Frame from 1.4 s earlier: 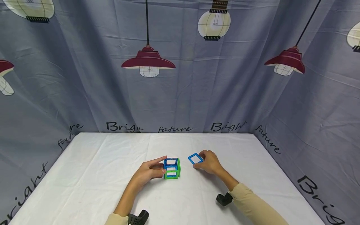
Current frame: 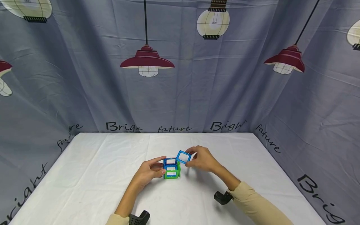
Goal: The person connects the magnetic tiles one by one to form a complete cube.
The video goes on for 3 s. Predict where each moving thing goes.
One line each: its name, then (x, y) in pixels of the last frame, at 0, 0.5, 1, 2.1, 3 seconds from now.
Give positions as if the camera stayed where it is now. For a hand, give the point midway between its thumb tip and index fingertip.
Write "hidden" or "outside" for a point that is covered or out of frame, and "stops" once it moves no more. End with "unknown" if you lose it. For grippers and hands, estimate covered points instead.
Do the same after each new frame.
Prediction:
light blue square magnetic tile: (183, 157) (175, 162) stops
right hand: (190, 159) (181, 164) (178, 164) (181, 165) (182, 164)

